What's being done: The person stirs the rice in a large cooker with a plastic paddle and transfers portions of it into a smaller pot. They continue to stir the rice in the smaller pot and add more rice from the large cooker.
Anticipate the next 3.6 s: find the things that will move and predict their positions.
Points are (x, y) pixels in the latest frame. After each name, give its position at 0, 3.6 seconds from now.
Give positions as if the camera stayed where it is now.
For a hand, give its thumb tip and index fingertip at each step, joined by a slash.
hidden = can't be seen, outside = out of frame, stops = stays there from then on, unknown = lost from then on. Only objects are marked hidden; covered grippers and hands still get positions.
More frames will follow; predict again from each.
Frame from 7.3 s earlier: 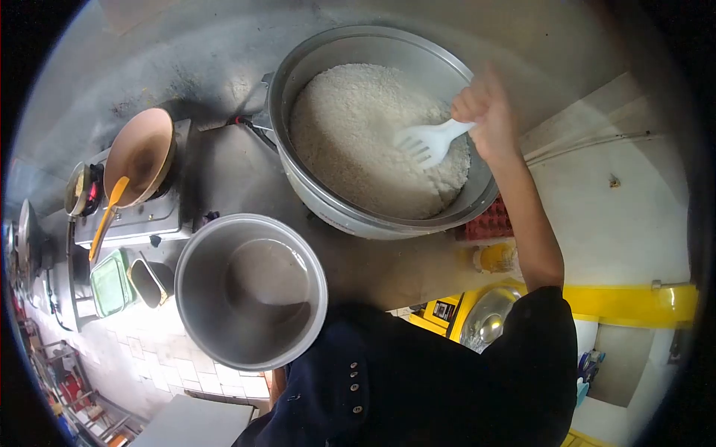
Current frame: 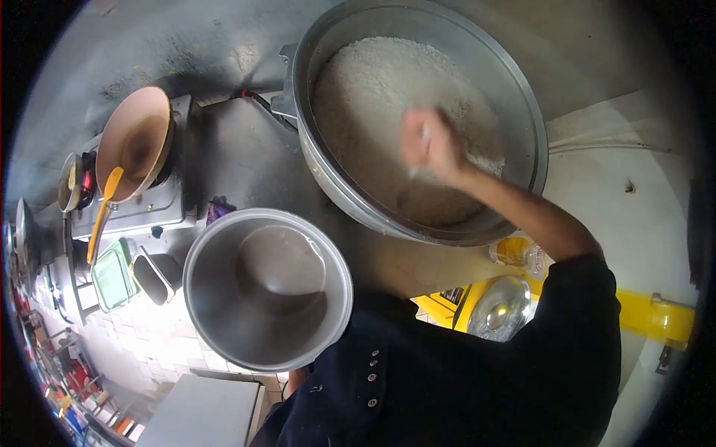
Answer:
white slotted plastic rice paddle: (420, 168) (491, 203)
right hand: (412, 126)/(428, 157) (553, 131)/(560, 175)

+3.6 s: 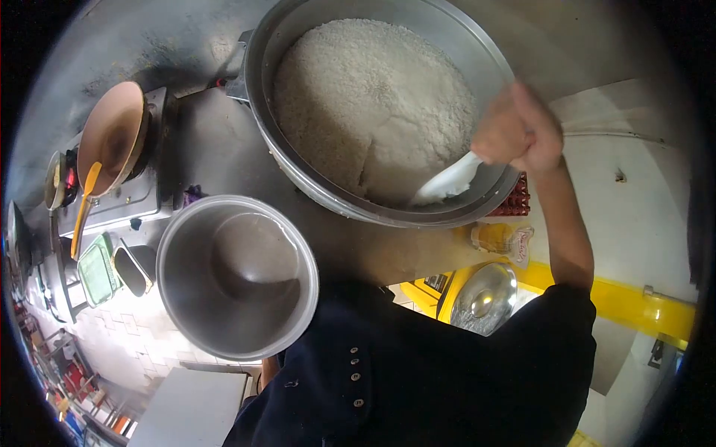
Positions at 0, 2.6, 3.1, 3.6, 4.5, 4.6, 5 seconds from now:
white slotted plastic rice paddle: (450, 179) (473, 143) (459, 145) (447, 144) (446, 126) stops
right hand: (518, 93)/(532, 146) (523, 123)/(536, 134) (485, 140)/(494, 134) (457, 145)/(483, 136) (440, 101)/(468, 112) (438, 102)/(467, 112) (435, 85)/(451, 94)

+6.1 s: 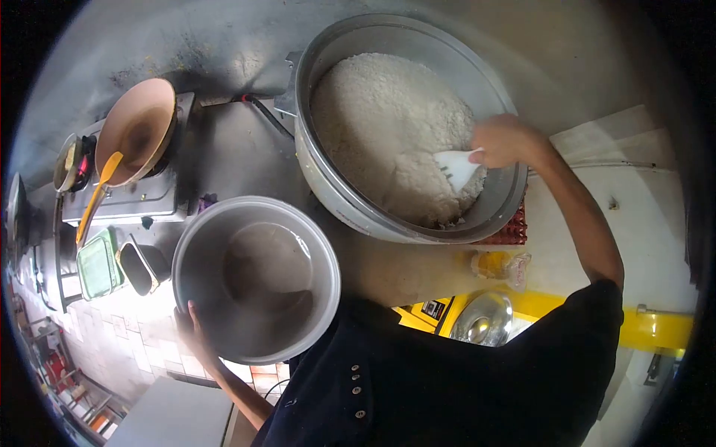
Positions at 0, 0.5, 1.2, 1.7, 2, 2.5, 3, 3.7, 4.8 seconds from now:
white slotted plastic rice paddle: (460, 167) (459, 168) (457, 171) (451, 173) (453, 171) (455, 177) (454, 166) (452, 167) (296, 216)
small grey metal pot: (256, 280) (266, 264) (266, 263) (267, 259) (267, 262) (270, 265) (271, 268) (261, 281) (258, 319)
left hand: (189, 302)/(185, 302) (187, 305)/(179, 304) (188, 305)/(177, 307) (188, 307)/(173, 310) (187, 306)/(173, 309) (186, 307)/(175, 308) (188, 306)/(177, 310) (187, 305)/(186, 305) (187, 314)/(191, 300)
right hand: (477, 158)/(490, 151) (471, 168)/(481, 165) (460, 170)/(475, 167) (457, 178)/(470, 176) (460, 172)/(475, 171) (460, 180)/(465, 185) (460, 170)/(471, 165) (457, 168)/(461, 166) (330, 211)/(335, 200)

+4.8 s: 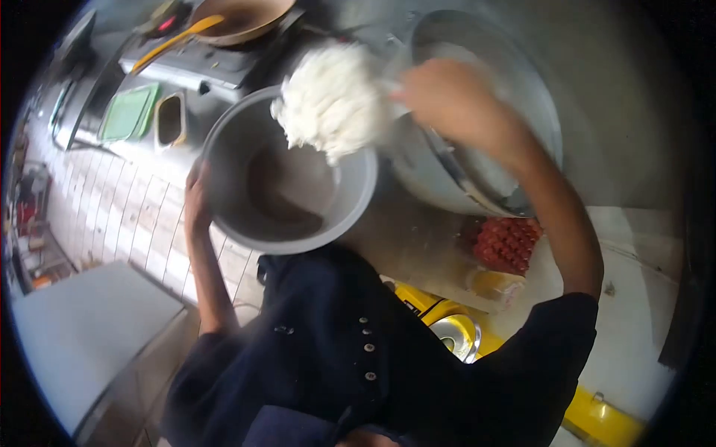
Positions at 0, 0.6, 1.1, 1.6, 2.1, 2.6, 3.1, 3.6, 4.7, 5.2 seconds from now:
white slotted plastic rice paddle: (380, 98) (339, 120) (512, 109) (495, 115) (480, 99) (494, 123) (507, 141) (500, 127) (495, 145) (513, 133)
left hand: (205, 165)/(213, 159) (204, 163)/(212, 157) (205, 161)/(207, 156) (206, 162)/(204, 160) (220, 168)/(221, 165) (214, 171)/(222, 169) (217, 179)/(210, 167) (211, 179)/(200, 176) (229, 164)/(229, 164) (218, 173)/(222, 171)
right hand: (410, 106)/(416, 104) (394, 105)/(412, 109) (555, 125)/(561, 142) (534, 131)/(538, 144) (522, 113)/(532, 126) (531, 138)/(534, 150) (542, 145)/(544, 152) (533, 137)/(536, 142) (533, 155)/(531, 159) (544, 149)/(546, 150)

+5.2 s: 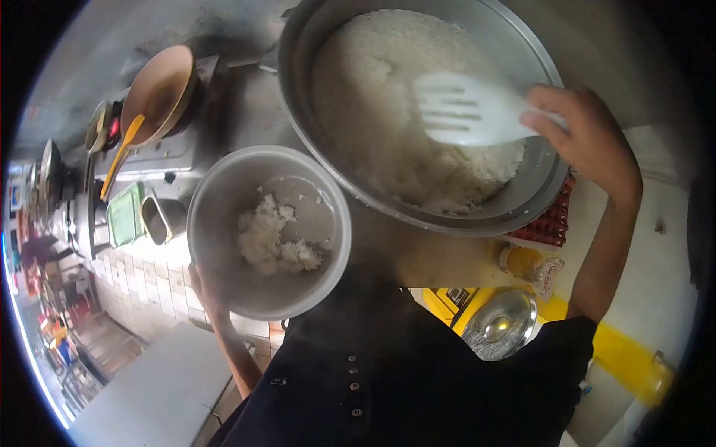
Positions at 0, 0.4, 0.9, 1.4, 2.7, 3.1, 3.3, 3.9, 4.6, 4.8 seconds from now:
white slotted plastic rice paddle: (475, 112) (516, 146) (483, 165) (472, 163) (477, 168) (452, 140) (472, 136) (511, 72) (301, 237) (257, 252)
left hand: (201, 268)/(207, 259) (203, 264)/(205, 256) (222, 272)/(200, 257) (210, 276)/(195, 267) (205, 271)/(202, 261) (197, 267)/(196, 260) (197, 267)/(199, 256) (206, 267)/(198, 256) (193, 268)/(199, 255) (197, 267)/(201, 254)
right hand: (530, 122)/(535, 119) (556, 140)/(557, 130) (504, 178)/(503, 172) (480, 156)/(494, 161) (480, 160)/(498, 166) (462, 139)/(466, 140) (468, 135)/(462, 131) (531, 84)/(516, 64) (319, 229)/(318, 221) (293, 254)/(298, 251)

